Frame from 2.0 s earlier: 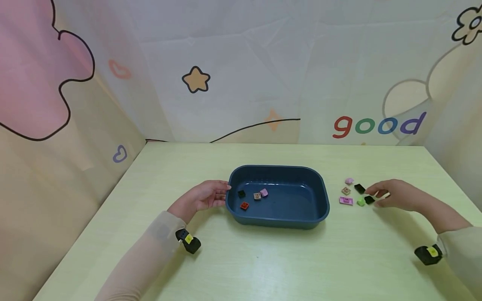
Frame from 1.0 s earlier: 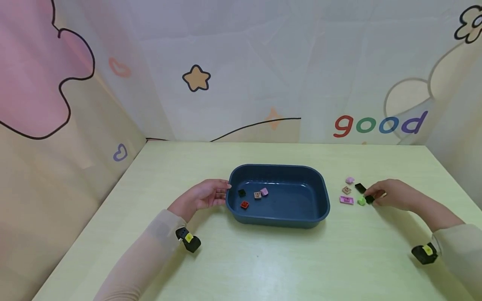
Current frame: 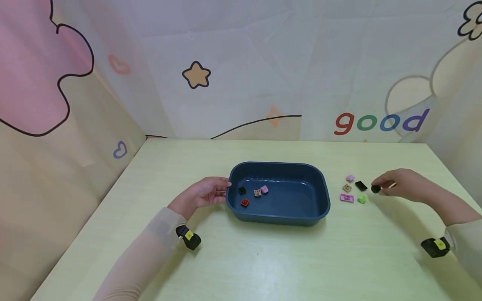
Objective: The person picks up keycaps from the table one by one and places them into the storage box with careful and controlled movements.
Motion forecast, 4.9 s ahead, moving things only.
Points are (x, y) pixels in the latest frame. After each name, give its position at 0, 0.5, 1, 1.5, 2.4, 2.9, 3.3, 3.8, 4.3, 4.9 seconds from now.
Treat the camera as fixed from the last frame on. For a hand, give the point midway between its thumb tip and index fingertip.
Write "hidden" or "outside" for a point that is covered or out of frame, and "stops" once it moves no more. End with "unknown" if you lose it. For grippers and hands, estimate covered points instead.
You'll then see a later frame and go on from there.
small black keycap: (375, 189) (376, 183) (372, 171) (363, 165) (333, 156) (312, 156) (294, 157) (274, 167) (266, 174) (261, 183)
right hand: (370, 186) (370, 181) (365, 171) (357, 166) (330, 158) (310, 158) (294, 159) (275, 167) (267, 173) (262, 180)

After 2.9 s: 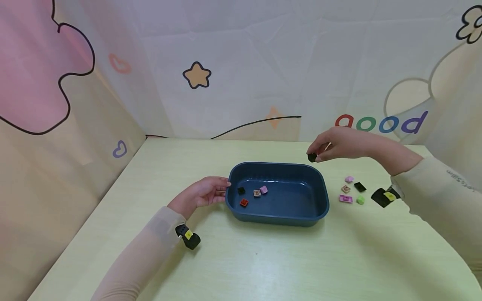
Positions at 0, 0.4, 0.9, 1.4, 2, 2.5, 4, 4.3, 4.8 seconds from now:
small black keycap: (312, 157) (294, 158) (274, 167) (265, 174) (260, 183) (259, 192) (255, 202) stops
right hand: (310, 159) (294, 160) (274, 167) (266, 173) (261, 180) (260, 189) (255, 198) stops

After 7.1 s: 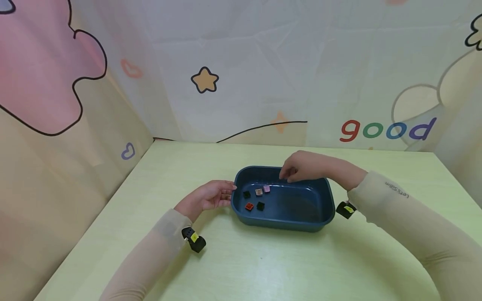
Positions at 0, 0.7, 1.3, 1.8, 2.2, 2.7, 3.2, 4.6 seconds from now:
lime green keycap: hidden (367, 206) (367, 206) (367, 206) (367, 206) (367, 206) (367, 205) (374, 189)
right hand: (284, 178) (312, 175) (336, 178) (352, 188) (363, 199) (364, 202) (363, 203) (369, 187)

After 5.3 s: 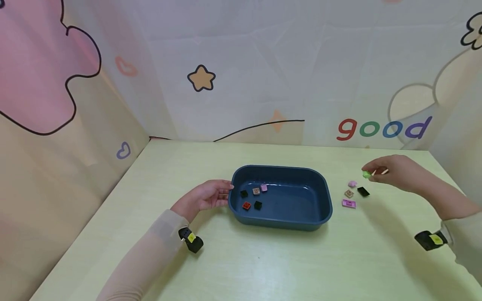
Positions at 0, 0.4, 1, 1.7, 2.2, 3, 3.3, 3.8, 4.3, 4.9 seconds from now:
lime green keycap: (367, 175) (358, 168) (334, 156) (304, 152) (291, 158) (270, 179) (265, 187) (263, 195) stops
right hand: (361, 175) (352, 169) (330, 158) (303, 154) (289, 160) (271, 178) (265, 186) (262, 192) stops

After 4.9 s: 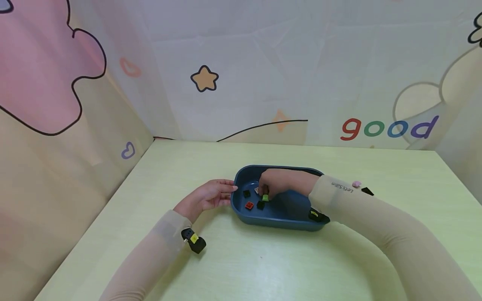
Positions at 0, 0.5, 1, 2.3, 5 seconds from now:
right hand: (265, 193) (268, 187) (276, 178) (335, 176) (367, 186)

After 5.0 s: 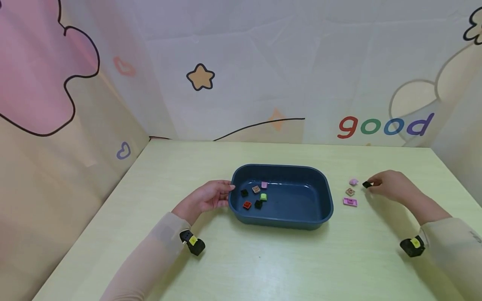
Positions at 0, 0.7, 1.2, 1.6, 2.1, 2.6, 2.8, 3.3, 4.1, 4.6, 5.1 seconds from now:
wide black keycap: (367, 184) (362, 164) (344, 152) (324, 147) (298, 157) (283, 162) (279, 168) (272, 177) (267, 186) (265, 189) (263, 191)
right hand: (364, 184) (358, 166) (342, 155) (323, 150) (299, 159) (283, 163) (278, 167) (272, 175) (267, 183) (266, 185) (264, 188)

